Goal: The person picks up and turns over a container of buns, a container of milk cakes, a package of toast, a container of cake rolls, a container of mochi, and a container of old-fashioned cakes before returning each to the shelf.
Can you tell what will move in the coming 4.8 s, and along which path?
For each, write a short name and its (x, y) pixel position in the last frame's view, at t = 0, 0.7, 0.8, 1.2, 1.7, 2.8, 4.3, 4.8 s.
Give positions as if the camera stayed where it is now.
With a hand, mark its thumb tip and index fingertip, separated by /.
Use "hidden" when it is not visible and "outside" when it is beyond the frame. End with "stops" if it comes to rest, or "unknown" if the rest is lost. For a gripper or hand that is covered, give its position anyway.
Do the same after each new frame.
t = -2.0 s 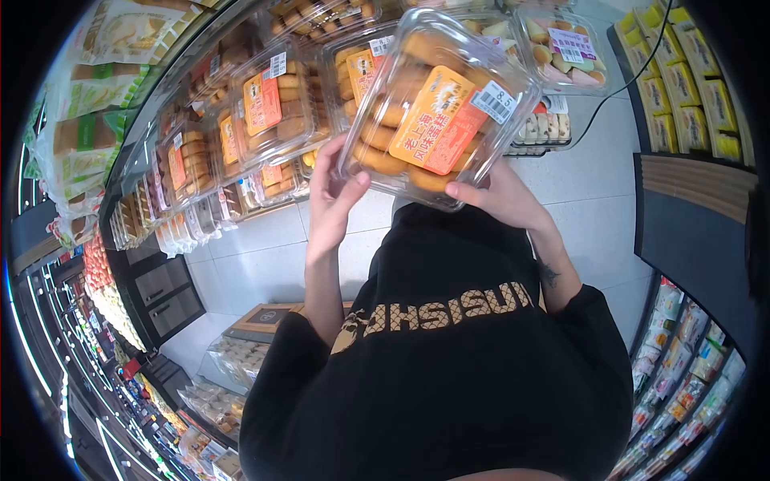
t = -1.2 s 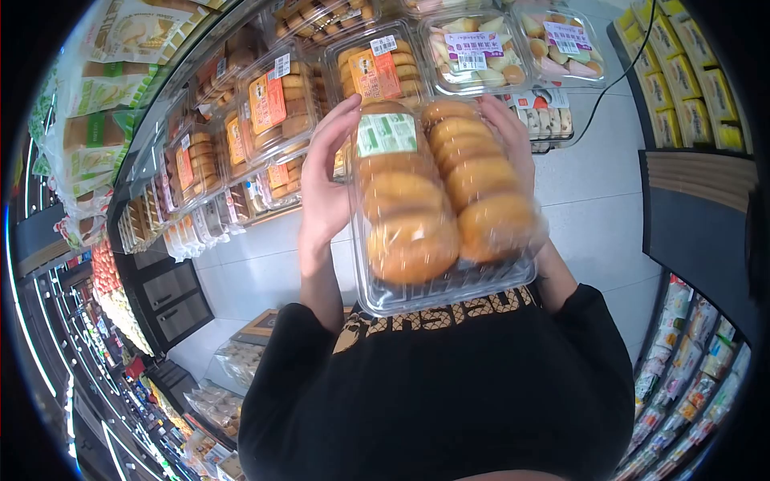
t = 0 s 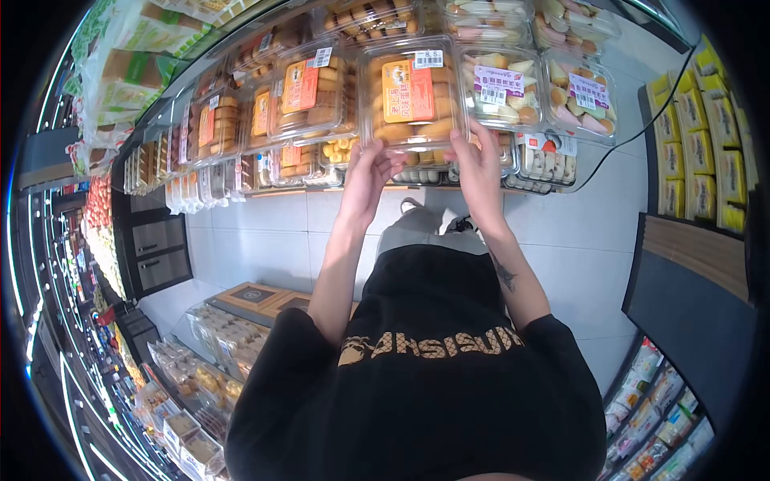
clear container of golden cakes with orange label: (411, 94) (390, 87) (390, 87) (390, 87) (390, 87) (390, 87) hidden hidden
striped cake roll container with pale green label: hidden hidden hidden hidden (203, 128) (203, 128) (156, 185) (183, 216)
left hand: (377, 142)/(385, 143) (387, 258)/(383, 252) (365, 277)/(368, 276) (360, 311)/(364, 309) (326, 313)/(334, 313) (213, 211)/(217, 208) (140, 206)/(142, 204) (153, 243)/(153, 221)
right hand: (455, 137)/(464, 119) (443, 258)/(450, 252) (460, 259)/(467, 253) (449, 262)/(455, 261) (373, 247)/(381, 243) (252, 202)/(259, 203) (138, 205)/(149, 189) (161, 250)/(172, 231)

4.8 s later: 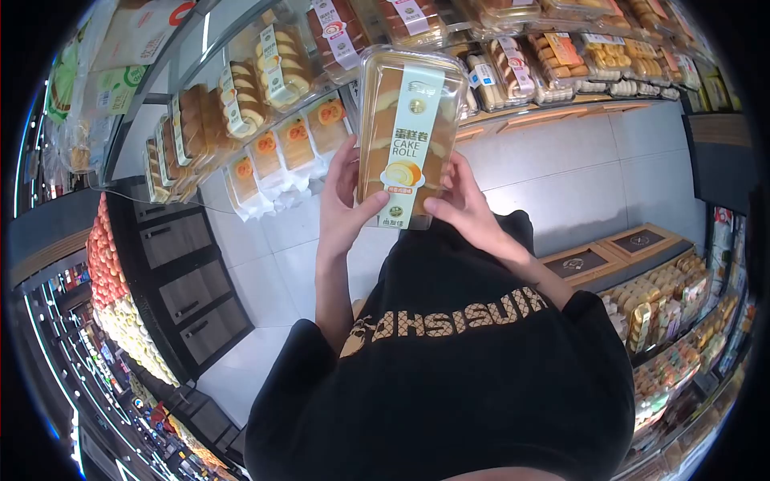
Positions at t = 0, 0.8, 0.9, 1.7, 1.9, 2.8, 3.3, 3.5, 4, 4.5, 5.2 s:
striped cake roll container with pale green label: (408, 138) (451, 146) (447, 147) (466, 155) (478, 168) (491, 193) (447, 149) (369, 137) (235, 108) (235, 92) (230, 96)
left hand: (391, 192)/(355, 139) (433, 222)/(402, 156) (432, 219)/(408, 162) (438, 249)/(382, 186) (439, 258)/(417, 245) (439, 241)/(425, 251) (396, 231)/(392, 184) (324, 206)/(334, 176) (200, 158)/(215, 148) (200, 165)/(190, 149) (190, 165)/(178, 153)
right hand: (428, 208)/(445, 150) (485, 204)/(490, 164) (485, 206)/(491, 166) (562, 168)/(520, 137) (582, 167)/(543, 141) (631, 270)/(609, 254) (473, 215)/(511, 125) (363, 187)/(392, 99) (208, 131)/(226, 101) (209, 112)/(224, 92) (208, 114)/(222, 92)

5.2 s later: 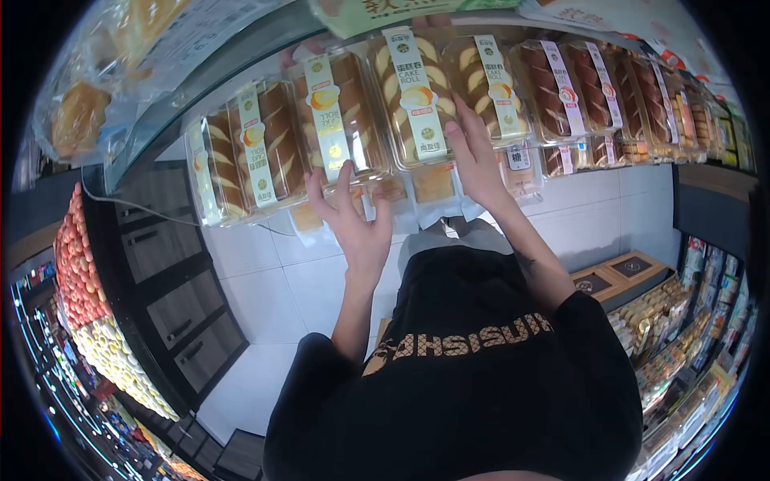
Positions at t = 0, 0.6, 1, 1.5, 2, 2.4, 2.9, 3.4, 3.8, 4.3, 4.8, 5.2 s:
clear container of pale round mochi: hidden hidden (618, 347) (618, 347) (618, 347) (618, 347) (618, 347) (635, 347) (669, 329) (681, 326) (681, 328) (676, 333)
left hand: (378, 195)/(355, 167) (487, 258)/(489, 253) (499, 254)/(496, 255) (556, 264)/(550, 261) (595, 259)/(591, 258) (621, 267)/(618, 265) (638, 344)/(635, 337) (651, 337)/(650, 335) (687, 323)/(685, 324) (697, 326)/(692, 327) (696, 326)/(691, 328) (691, 328)/(685, 328)
right hand: (453, 128)/(461, 100) (505, 266)/(507, 262) (537, 298)/(534, 296) (551, 321)/(544, 320) (559, 316)/(553, 315) (628, 316)/(621, 315) (616, 355)/(609, 347) (634, 345)/(632, 343) (666, 340)/(661, 336) (681, 333)/(675, 328) (688, 321)/(681, 318) (682, 323)/(675, 323)

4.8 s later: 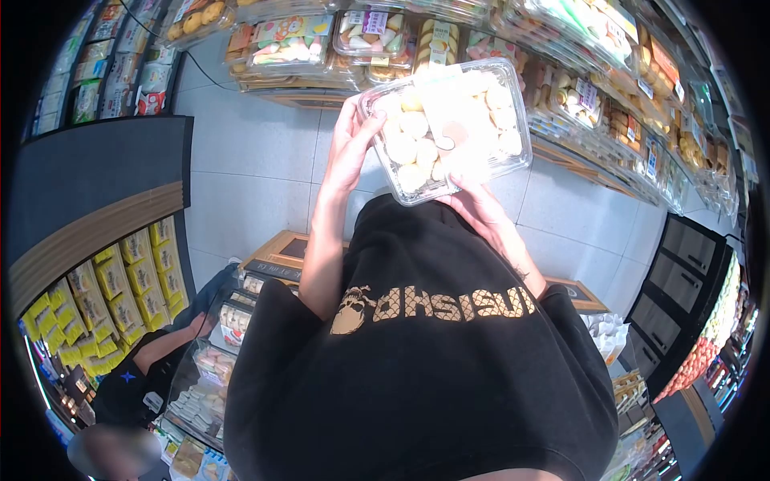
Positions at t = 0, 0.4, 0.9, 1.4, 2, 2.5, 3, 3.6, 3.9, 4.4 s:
clear container of pale round mochi: (448, 129) (472, 127) (561, 152) (587, 164) (586, 155) (506, 120) (505, 81) stops
left hand: (385, 114)/(382, 95) (411, 117)/(406, 99) (547, 126)/(560, 84) (602, 135)/(610, 101) (622, 122)/(618, 117) (499, 143)/(500, 134) (486, 79)/(486, 85) (494, 96)/(495, 99) (517, 117)/(516, 121) (527, 137)/(527, 140)
right hand: (457, 175)/(445, 158) (483, 182)/(477, 161) (572, 180)/(594, 148) (616, 170)/(641, 154) (617, 189)/(653, 182) (529, 162)/(539, 149) (533, 106)/(520, 105) (532, 121)/(525, 119) (515, 201)/(512, 206) (503, 231)/(496, 236)

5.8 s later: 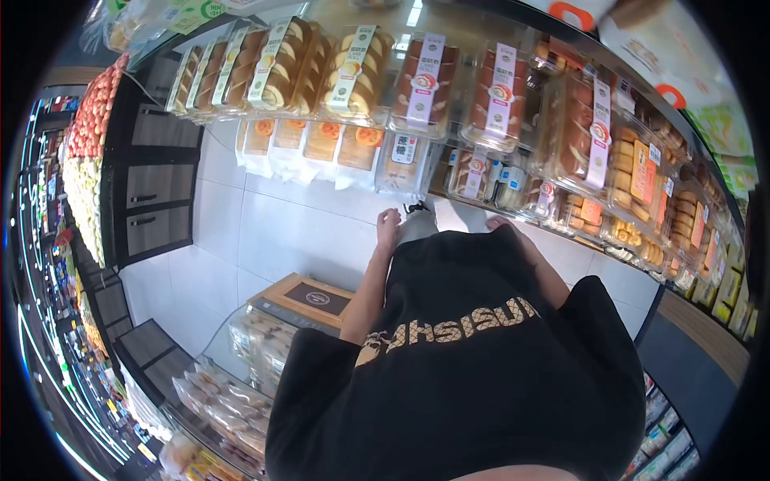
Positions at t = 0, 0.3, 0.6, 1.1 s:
left hand: (399, 211)/(398, 211) (382, 181)/(386, 187) (385, 181)/(390, 185) (388, 195)/(388, 190)
right hand: (482, 221)/(479, 217) (405, 177)/(426, 173) (397, 174)/(435, 171) (400, 178)/(436, 178)

